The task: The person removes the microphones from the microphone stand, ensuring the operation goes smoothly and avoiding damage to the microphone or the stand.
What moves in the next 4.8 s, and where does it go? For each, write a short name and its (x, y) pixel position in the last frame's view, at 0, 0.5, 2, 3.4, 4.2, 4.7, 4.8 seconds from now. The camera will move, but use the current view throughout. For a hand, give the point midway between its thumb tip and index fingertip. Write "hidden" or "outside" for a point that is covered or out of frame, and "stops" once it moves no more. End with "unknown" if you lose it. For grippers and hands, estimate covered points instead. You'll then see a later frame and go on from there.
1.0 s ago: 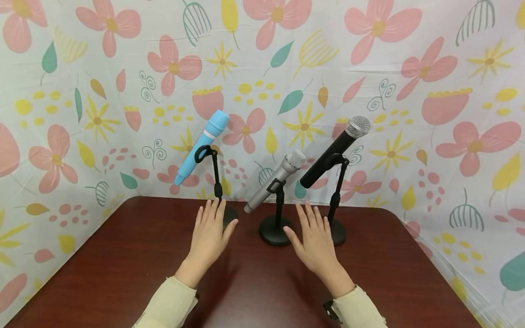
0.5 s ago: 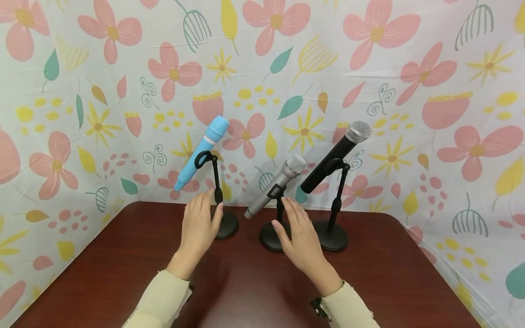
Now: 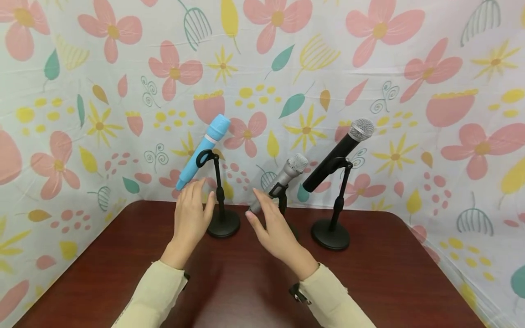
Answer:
black microphone stand with looped clip: (220, 193) (220, 193) (220, 193) (221, 198) (220, 203) (220, 207) (220, 208)
left hand: (218, 186) (211, 178) (213, 145) (218, 148) (218, 151) stops
right hand: (258, 202) (245, 191) (227, 190) (228, 199) (226, 204) (225, 208) (226, 209)

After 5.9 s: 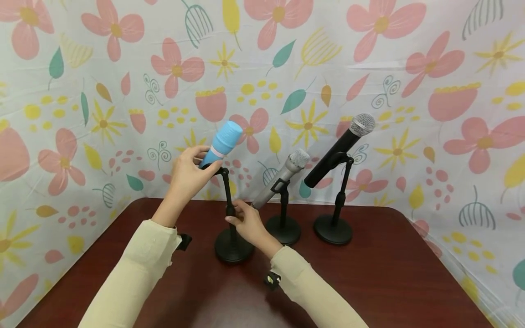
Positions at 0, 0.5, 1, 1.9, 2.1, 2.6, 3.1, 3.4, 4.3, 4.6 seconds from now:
light blue microphone: (210, 159) (212, 158) (212, 157) (216, 158) (216, 157) (217, 159) (215, 156) (215, 153) (215, 146) (202, 132)
black microphone stand with looped clip: (231, 210) (233, 209) (235, 209) (238, 208) (240, 209) stops
left hand: (224, 155) (227, 154) (227, 153) (229, 154) (230, 154) (230, 154) (227, 151) (228, 147) (225, 138) (211, 126)
right hand: (235, 212) (238, 213) (240, 212) (244, 211) stops

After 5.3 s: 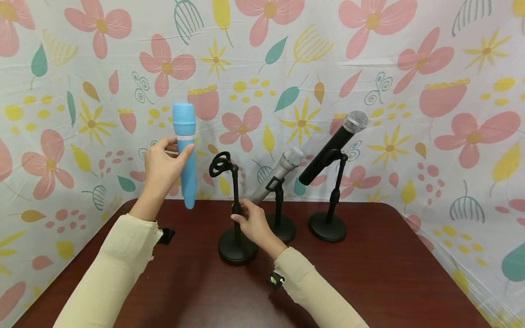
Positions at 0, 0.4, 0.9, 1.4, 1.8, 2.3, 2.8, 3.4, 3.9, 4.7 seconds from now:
light blue microphone: (187, 155) (188, 179) (192, 198) (193, 217) (195, 233) (203, 247) (208, 257) (210, 270) (213, 275) (213, 274)
black microphone stand with looped clip: (236, 209) (234, 206) (234, 201) (230, 196) (227, 192) (225, 188) (224, 182) (226, 184) (224, 185) (222, 188)
left hand: (196, 142) (196, 162) (198, 181) (201, 197) (204, 212) (215, 227) (221, 237) (225, 251) (227, 257) (227, 255)
right hand: (241, 209) (240, 207) (238, 203) (234, 197) (231, 193) (231, 188) (229, 182) (231, 184) stops

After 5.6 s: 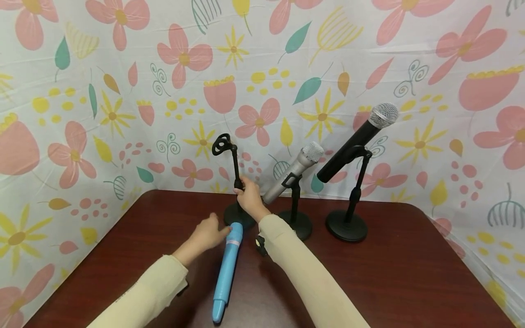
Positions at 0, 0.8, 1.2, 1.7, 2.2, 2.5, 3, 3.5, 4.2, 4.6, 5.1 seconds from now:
left hand: (231, 221) (236, 133) (240, 137) (241, 138) (242, 142) (244, 158) (244, 167) (244, 166) (243, 166) (241, 166) (240, 161)
right hand: (244, 182) (243, 182) (243, 182) (244, 182) (244, 182) (244, 183) (244, 182) (245, 183) (249, 190) (260, 197) (289, 197)

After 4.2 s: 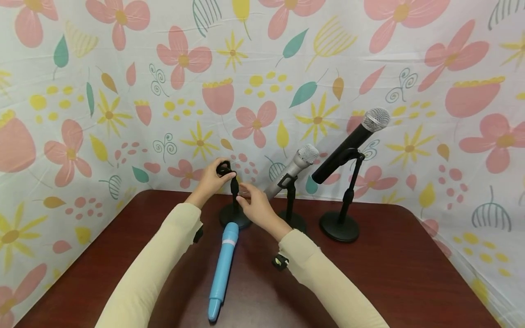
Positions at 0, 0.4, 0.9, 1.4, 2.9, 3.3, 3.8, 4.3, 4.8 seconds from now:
left hand: (240, 167) (238, 167) (237, 161) (272, 166) (303, 170) (301, 171) (296, 169) stops
right hand: (246, 190) (257, 197) (285, 197) (309, 194) (296, 206) (294, 208) stops

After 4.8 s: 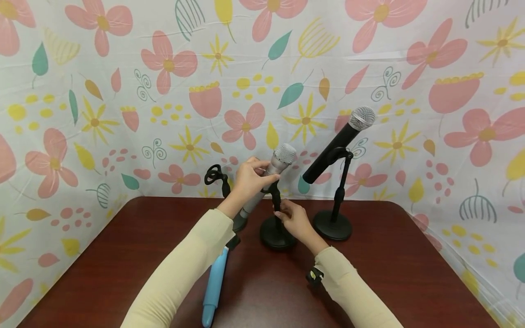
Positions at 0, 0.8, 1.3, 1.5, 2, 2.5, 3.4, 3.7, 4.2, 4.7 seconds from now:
silver microphone: (267, 179) (265, 176) (262, 175) (263, 174) (263, 171) (264, 169) (261, 159) (259, 154) (251, 151) (233, 131)
short black microphone stand with square clip: (276, 208) (277, 203) (274, 203) (275, 202) (275, 203) (274, 203) (273, 201) (273, 199) (273, 196) (278, 198)
left hand: (284, 170) (281, 165) (278, 162) (278, 160) (278, 158) (278, 156) (270, 145) (265, 140) (256, 134) (243, 121)

